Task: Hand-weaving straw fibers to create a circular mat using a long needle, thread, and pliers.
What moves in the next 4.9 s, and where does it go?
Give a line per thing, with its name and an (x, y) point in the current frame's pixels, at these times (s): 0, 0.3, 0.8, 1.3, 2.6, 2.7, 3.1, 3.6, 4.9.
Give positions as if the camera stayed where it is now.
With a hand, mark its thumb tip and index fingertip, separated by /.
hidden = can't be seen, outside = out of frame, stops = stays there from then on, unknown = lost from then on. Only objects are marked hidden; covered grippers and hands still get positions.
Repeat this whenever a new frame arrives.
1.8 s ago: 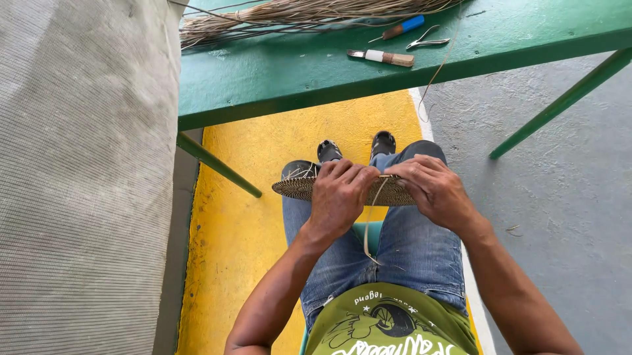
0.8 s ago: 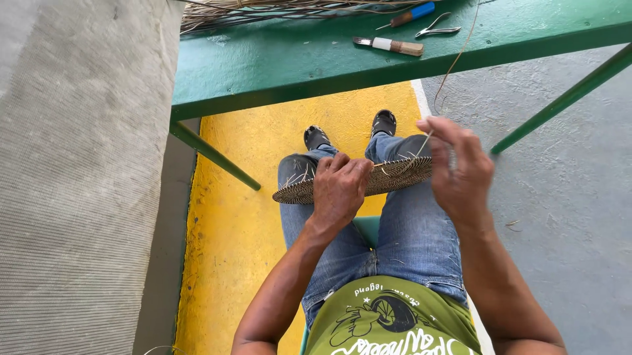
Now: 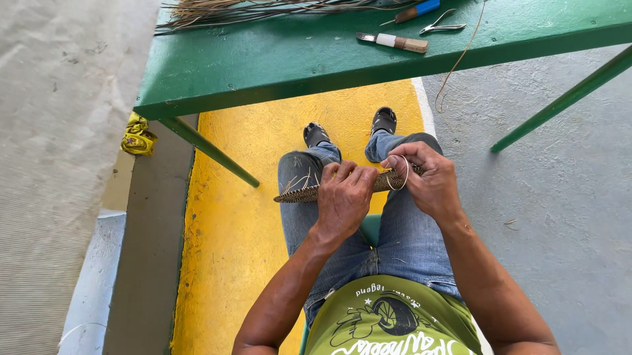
short pale weaving strand: (406, 176) (403, 174) (397, 171) (399, 170) (395, 154) (394, 150) (385, 145) (382, 182) (394, 168)
left hand: (374, 178)/(374, 172) (373, 182)/(375, 172) (374, 176)/(373, 169) (379, 176)/(374, 171) (369, 167)/(371, 160) (373, 166)/(371, 160) (376, 168)/(371, 164) (376, 170)/(371, 168) (376, 178)/(373, 170)
right hand: (392, 160)/(392, 155) (390, 161)/(390, 156) (383, 164)/(381, 162) (383, 167)/(384, 164) (396, 161)/(397, 145) (403, 169)/(405, 165) (384, 169)/(384, 167) (386, 200)/(383, 201) (391, 159)/(388, 153)

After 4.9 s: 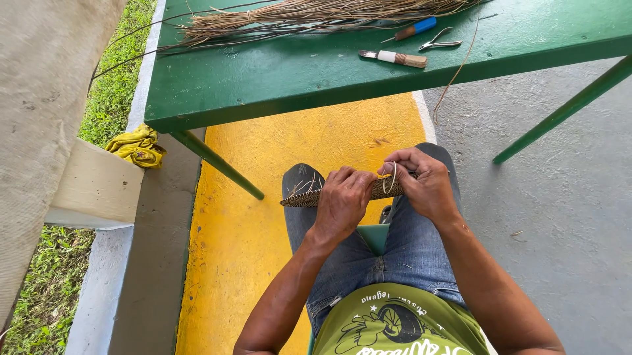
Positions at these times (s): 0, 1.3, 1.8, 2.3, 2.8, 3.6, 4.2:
oval woven straw mat: (362, 189) (366, 182) (365, 180) (366, 181) (364, 181) (367, 214) (367, 221)
short pale weaving strand: (394, 176) (384, 159) (381, 157) (376, 186) (374, 186) (361, 149) (352, 141)
left hand: (376, 185)/(373, 177) (368, 171)/(369, 165) (373, 168)/(368, 164) (370, 168)/(367, 167) (370, 166)/(366, 165) (360, 166)/(360, 171) (359, 174)/(360, 173)
right hand: (390, 167)/(387, 161) (398, 168)/(398, 156) (380, 179)/(377, 177) (381, 225)/(377, 221) (376, 224)/(375, 219) (431, 104)/(434, 102) (407, 20)/(415, 18)

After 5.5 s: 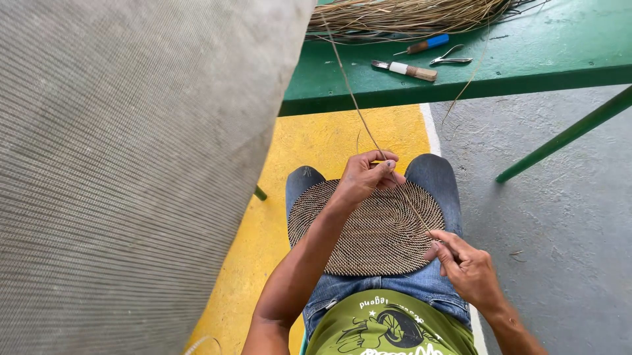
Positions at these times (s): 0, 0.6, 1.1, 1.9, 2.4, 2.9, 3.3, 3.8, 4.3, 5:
long thin straw strand: (363, 122) (377, 120) (386, 112) (470, 144) (446, 162) (381, 195) (343, 217) (336, 212) (312, 209) (359, 203)
gray mesh tarp: (133, 163) (133, 163) (133, 163) (133, 163) (133, 163) (133, 163) (133, 163) (133, 163) (133, 163) (48, 137)
left hand: (391, 160)/(397, 159) (394, 163)/(401, 162) (396, 148)/(405, 144) (403, 194)/(400, 190) (240, 215)/(245, 210) (351, 211)/(350, 204) (322, 225)/(324, 221) (372, 193)/(366, 191) (361, 183)/(356, 183) (116, 149)/(138, 148)
right hand: (437, 247)/(430, 231) (425, 261)/(422, 241) (419, 263)/(415, 255) (440, 159)/(436, 148) (578, 129)/(576, 125) (479, 162)/(474, 162) (539, 144)/(540, 136) (487, 156)/(489, 149) (469, 160)/(472, 154) (514, 161)/(514, 157)

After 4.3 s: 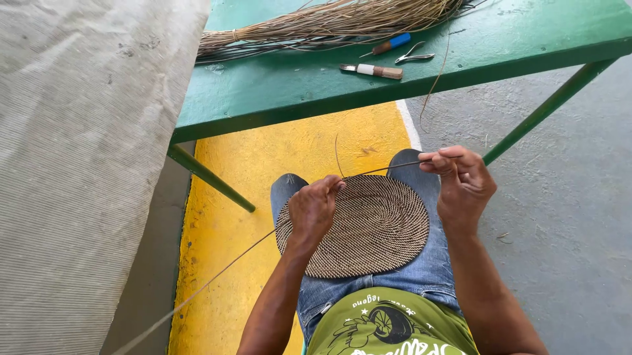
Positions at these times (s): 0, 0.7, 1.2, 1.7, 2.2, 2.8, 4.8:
long thin straw strand: (294, 216) (341, 206) (344, 224) (341, 228) (341, 229) (341, 233) (346, 241)
gray mesh tarp: (82, 163) (13, 169) (15, 113) outside (10, 128) (12, 116) outside
left hand: (342, 186)/(338, 187) (92, 173)/(115, 169) (25, 183)/(46, 164) outside (34, 223)/(53, 209) (1, 232)/(29, 215) unknown
right hand: (440, 156)/(444, 150) (484, 153)/(484, 149) (500, 165)/(501, 161) (505, 165)/(506, 166) (504, 169)/(503, 170) (497, 167)/(494, 165) (519, 168)/(517, 169)

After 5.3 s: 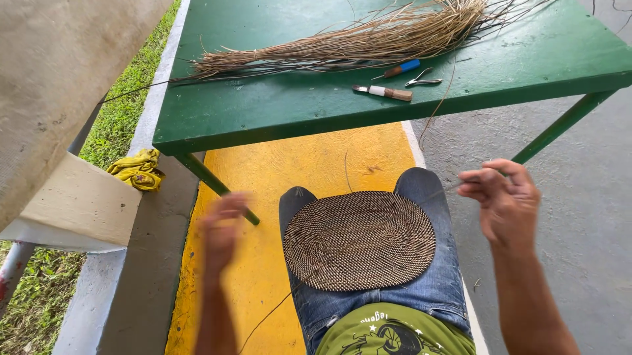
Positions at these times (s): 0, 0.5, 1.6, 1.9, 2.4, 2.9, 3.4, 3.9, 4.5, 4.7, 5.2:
long thin straw strand: (341, 253) (352, 230) (318, 244) (344, 191) (343, 187) (381, 199) (307, 268) (308, 263) (295, 255) (298, 259) (303, 256)
knife with white-taped wooden handle: (383, 92) (383, 92) (383, 92) (385, 94) (405, 107) (456, 208) (430, 201) (430, 204) (518, 197) (435, 198) (421, 204)
left hand: (237, 216)/(246, 202) (391, 197)/(390, 194) (352, 198)/(358, 196) (346, 185)/(352, 188) (351, 185)/(357, 181) (393, 194)/(395, 195) (399, 203)/(397, 199) (398, 209)/(398, 206) (370, 197)/(370, 195) (388, 202)/(387, 200) (390, 207)/(391, 204)
right hand: (488, 171)/(486, 167) (434, 155)/(433, 144) (378, 163)/(367, 158) (384, 95)/(385, 82) (402, 111)/(405, 103) (439, 208)/(432, 199) (415, 200)/(417, 186) (418, 204)/(419, 190) (527, 170)/(530, 158) (426, 199)/(425, 179) (410, 203)/(412, 190)

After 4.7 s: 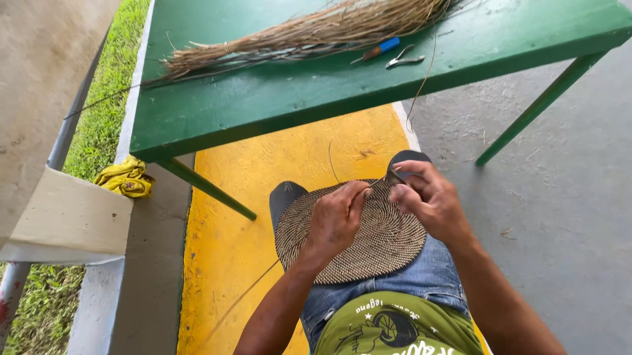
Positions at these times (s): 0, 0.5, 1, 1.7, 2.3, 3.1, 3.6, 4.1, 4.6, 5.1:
long thin straw strand: (279, 259) (284, 256) (284, 255) (276, 252) (275, 252) (275, 245) (274, 247) (240, 255) (239, 265) (255, 250)
knife with white-taped wooden handle: (407, 187) (395, 195) (397, 194) (398, 192) (402, 190) (439, 172) (392, 191) (438, 143) (461, 50) (443, 51)
left hand: (366, 193)/(367, 191) (368, 199)/(369, 195) (363, 204)/(363, 200) (363, 196)/(363, 193) (364, 199)/(364, 194) (341, 196)/(341, 193) (350, 199)/(349, 194) (299, 199)/(303, 196) (295, 219)/(304, 205) (307, 206)/(315, 197)
right hand: (404, 187)/(402, 167) (389, 193)/(390, 179) (395, 194)/(394, 181) (390, 192)/(392, 174) (396, 192)/(394, 176) (435, 167)/(432, 151) (383, 193)/(381, 178) (435, 140)/(429, 132) (457, 55)/(451, 45) (440, 54)/(438, 36)

